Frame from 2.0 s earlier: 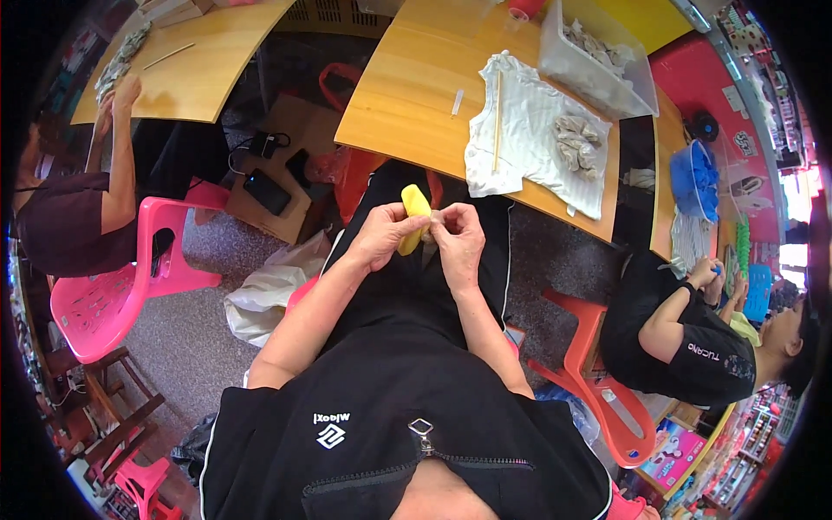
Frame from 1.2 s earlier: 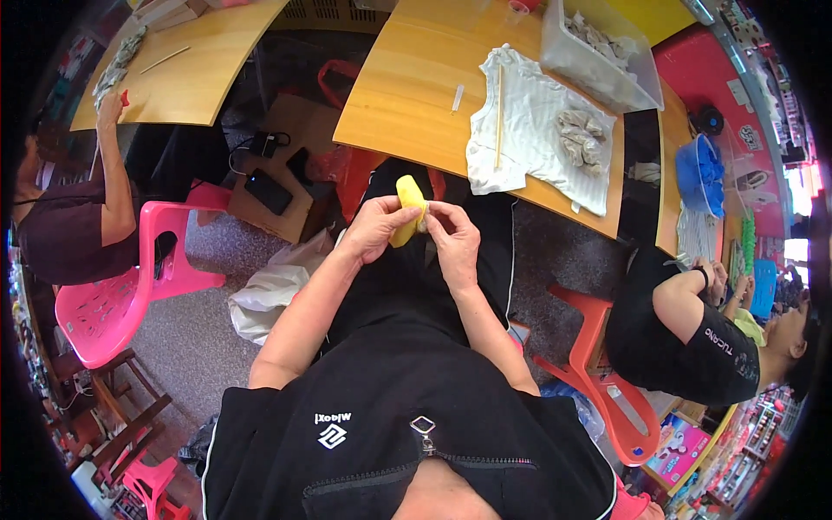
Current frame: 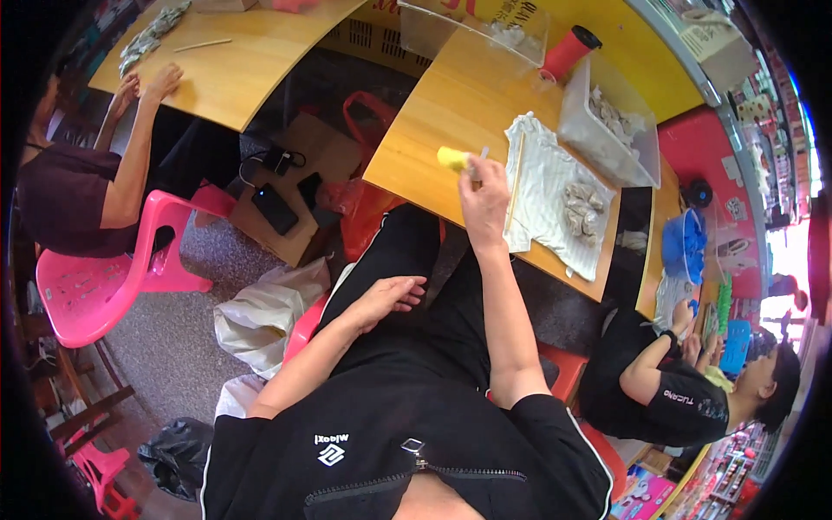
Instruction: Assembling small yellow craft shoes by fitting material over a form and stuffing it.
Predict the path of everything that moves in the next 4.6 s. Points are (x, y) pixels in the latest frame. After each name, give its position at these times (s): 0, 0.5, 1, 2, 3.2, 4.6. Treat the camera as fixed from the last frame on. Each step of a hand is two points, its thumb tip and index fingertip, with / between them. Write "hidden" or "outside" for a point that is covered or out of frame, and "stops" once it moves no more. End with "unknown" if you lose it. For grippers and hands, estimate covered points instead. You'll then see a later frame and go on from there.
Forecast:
small yellow craft shoe: (456, 161) (472, 152) (430, 203) (400, 220) (379, 219) (398, 244)
left hand: (416, 280)/(426, 281) (413, 273)/(424, 275) (419, 204)/(427, 192) (397, 214)/(404, 205) (368, 200)/(386, 206) (401, 233)/(410, 234)
right hand: (468, 174)/(471, 162) (475, 180)/(472, 164) (443, 212)/(452, 195) (413, 228)/(417, 224) (389, 248)/(394, 231) (415, 251)/(412, 239)

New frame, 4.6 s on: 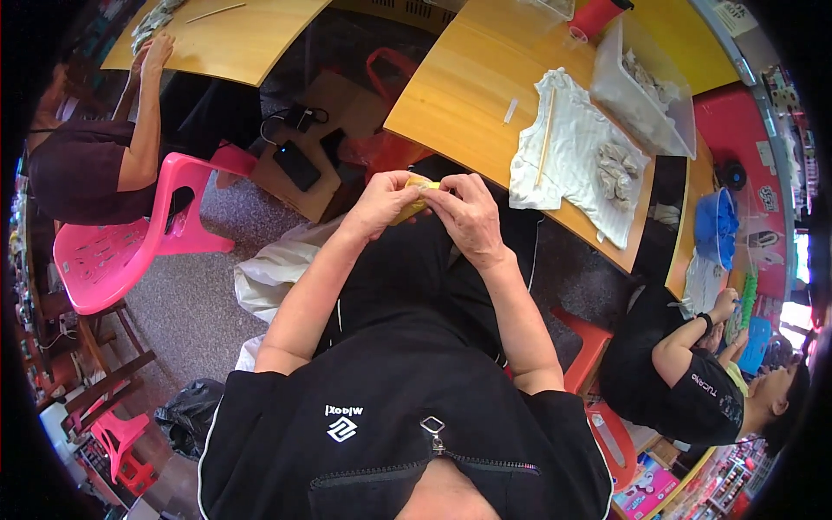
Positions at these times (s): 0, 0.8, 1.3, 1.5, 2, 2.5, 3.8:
small yellow craft shoe: (417, 195) (420, 190) (418, 191) (419, 203) (431, 188) (428, 184) (489, 125)
left hand: (420, 184)/(430, 186) (424, 189)/(432, 188) (426, 194)/(432, 191) (425, 203)/(429, 195) (422, 195)/(428, 174) (428, 186)/(429, 175) (396, 177)/(405, 169)
right hand: (434, 202)/(431, 189) (432, 203)/(429, 191) (427, 206)/(426, 198) (434, 208)/(437, 200) (450, 201)/(454, 192) (442, 200)/(448, 194) (490, 148)/(499, 149)

